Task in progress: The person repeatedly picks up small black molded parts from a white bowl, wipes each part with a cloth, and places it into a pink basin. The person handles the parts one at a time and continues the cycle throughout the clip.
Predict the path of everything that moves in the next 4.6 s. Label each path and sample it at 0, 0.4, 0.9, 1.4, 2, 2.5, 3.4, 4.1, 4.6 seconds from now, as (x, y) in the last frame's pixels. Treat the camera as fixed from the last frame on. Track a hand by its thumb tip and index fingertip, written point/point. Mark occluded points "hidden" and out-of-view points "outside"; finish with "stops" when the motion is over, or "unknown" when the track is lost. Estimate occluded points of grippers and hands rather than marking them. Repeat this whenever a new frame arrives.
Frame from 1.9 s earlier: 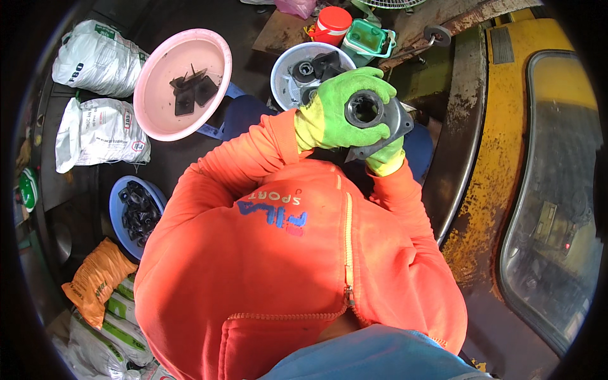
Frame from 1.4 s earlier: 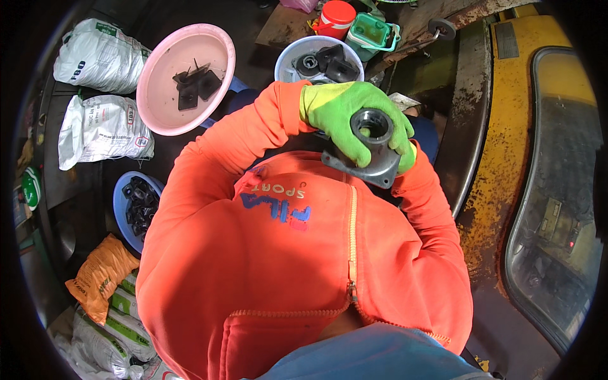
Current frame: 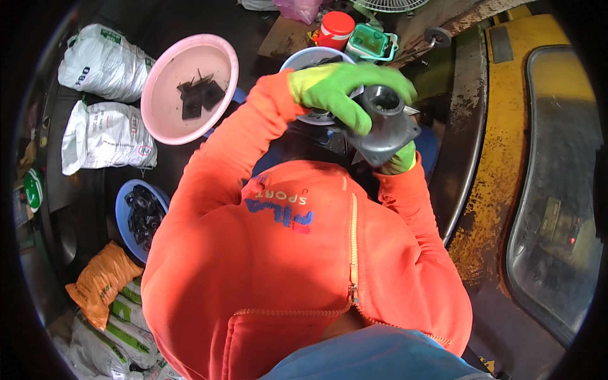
black molded part with square flange: (384, 123) (390, 123) (372, 170) (374, 98) (352, 100) (344, 83) (355, 91) (373, 94) (336, 87)
small black-handled trimming knife: hidden hidden hidden (407, 95) (386, 99) (383, 97) (393, 97) (404, 103) (372, 97)
left hand: (366, 134)/(400, 95) (394, 137)/(398, 102) (360, 192)/(393, 168) (371, 121)/(382, 64) (341, 77)/(362, 70) (337, 98)/(344, 51) (356, 80)/(360, 58) (355, 103)/(356, 35) (328, 69)/(351, 53)
right hand: (345, 124)/(351, 93) (370, 118)/(372, 94) (351, 188)/(340, 143) (394, 99)/(384, 85) (370, 101)/(378, 84) (370, 109)/(361, 86) (376, 103)/(374, 92) (387, 103)/(384, 88) (382, 104)/(375, 89)

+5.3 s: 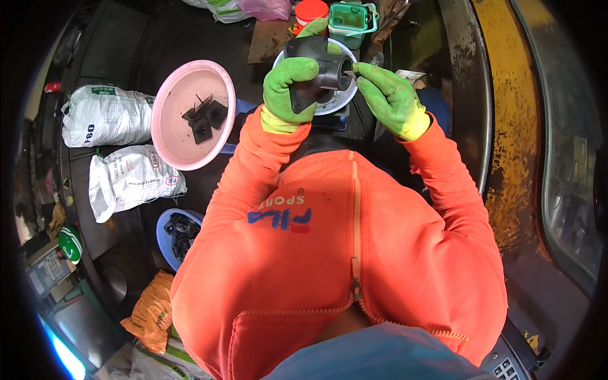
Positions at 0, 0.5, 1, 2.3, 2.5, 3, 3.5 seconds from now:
black molded part with square flange: (316, 72) (320, 61) (327, 65) (321, 72) (317, 66) (323, 70) (329, 73)
small black-handled trimming knife: (354, 75) (356, 78) (371, 109) (359, 77) (356, 77) (354, 87) (374, 128)
left hand: (302, 66)/(324, 31) (331, 82)/(310, 17) (341, 89)/(322, 40) (307, 73)/(328, 25) (305, 75)/(318, 17) (334, 94)/(312, 31) (343, 99)/(324, 45)
right hand: (358, 89)/(355, 70) (356, 87)/(346, 71) (365, 86)/(344, 97) (363, 84)/(357, 66) (355, 88)/(350, 71) (354, 87)/(339, 84) (362, 94)/(350, 107)

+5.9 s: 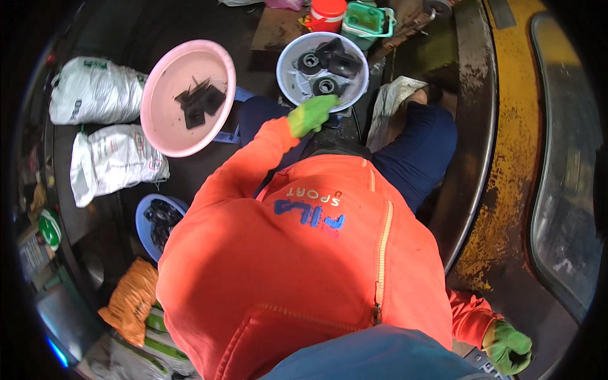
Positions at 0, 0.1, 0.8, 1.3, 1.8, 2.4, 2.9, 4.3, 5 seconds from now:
small black-handled trimming knife: hidden (314, 94) (295, 94) (287, 103) (266, 85) (310, 69) (351, 53) (176, 129) (308, 96)
yellow sliding machine door with window: (556, 185) (553, 188) (560, 144) (553, 49) hidden hidden hidden hidden hidden
left hand: (331, 108)/(338, 107) (310, 99)/(321, 106) (299, 103)/(306, 101) (289, 97)/(289, 96) (261, 73)/(268, 77) (309, 58)/(317, 62) (361, 51)/(366, 58) (187, 121)/(190, 124) (312, 99)/(318, 98)
right hand: (547, 290)/(557, 290) (544, 292)/(551, 292) (556, 271)/(561, 268) (581, 124)/(586, 126) (594, 225)/(593, 221) (588, 222)/(586, 222) unknown

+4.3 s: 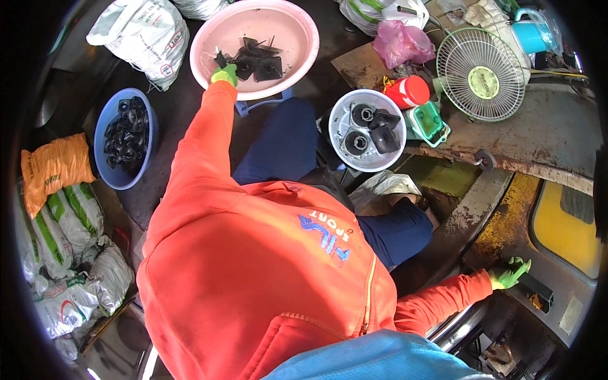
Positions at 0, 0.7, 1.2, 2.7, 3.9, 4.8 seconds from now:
small black-handled trimming knife: (221, 61) (342, 137) (338, 136) (334, 133) (334, 132) (375, 187)
yellow sliding machine door with window: (551, 237) (547, 295) (534, 327) (491, 315) stops
left hand: (236, 64)/(234, 68) (344, 142)/(346, 144) (341, 142)/(342, 143) (336, 140)/(335, 142) (336, 139)/(336, 142) (387, 186)/(382, 199)
right hand: (527, 265)/(529, 259) (480, 299)/(491, 308) (467, 349)/(474, 364) (437, 371)/outside (436, 373)/outside (426, 220)/(431, 209)

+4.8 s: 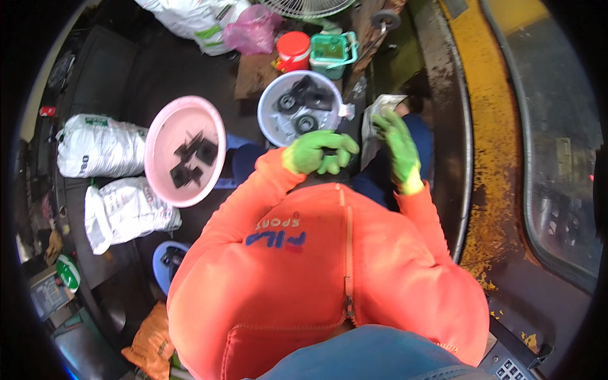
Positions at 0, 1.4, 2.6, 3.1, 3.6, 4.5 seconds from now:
black molded part with square flange: (306, 124) (353, 123) (359, 125) (365, 124) (356, 130) (347, 179)
left hand: (337, 140)/(347, 152) (363, 138)/(347, 105) (367, 143)/(365, 105) (376, 136)/(362, 104) (363, 140)/(358, 109) (327, 207)/(360, 188)
right hand: (393, 129)/(390, 113) (352, 120)/(345, 99) (339, 127)/(344, 102) (348, 127)/(351, 106) (342, 142)/(345, 115) (337, 175)/(332, 143)

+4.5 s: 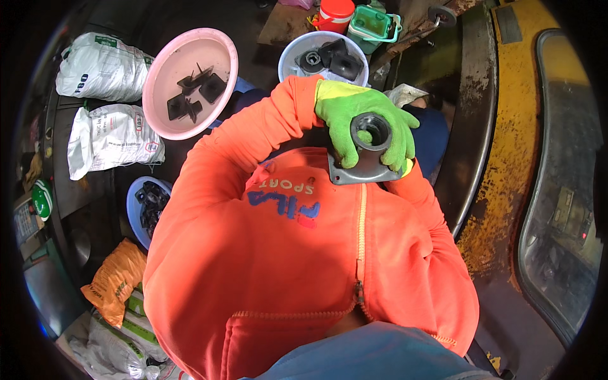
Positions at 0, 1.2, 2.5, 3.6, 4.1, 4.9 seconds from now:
black molded part with square flange: (367, 147) (382, 139) (335, 93) (355, 71) (363, 79) (344, 87)
small black-handled trimming knife: hidden hidden hidden (375, 96) (390, 136) (405, 83)
left hand: (344, 168)/(384, 158) (383, 162)/(407, 135) (329, 61)/(359, 64) (355, 81)/(369, 29) (354, 100)/(377, 68) (332, 59)/(368, 58)
right hand: (354, 141)/(360, 107) (358, 158)/(360, 117) (393, 100)/(387, 86) (374, 102)/(361, 96) (386, 103)/(362, 113) (387, 92)/(383, 73)

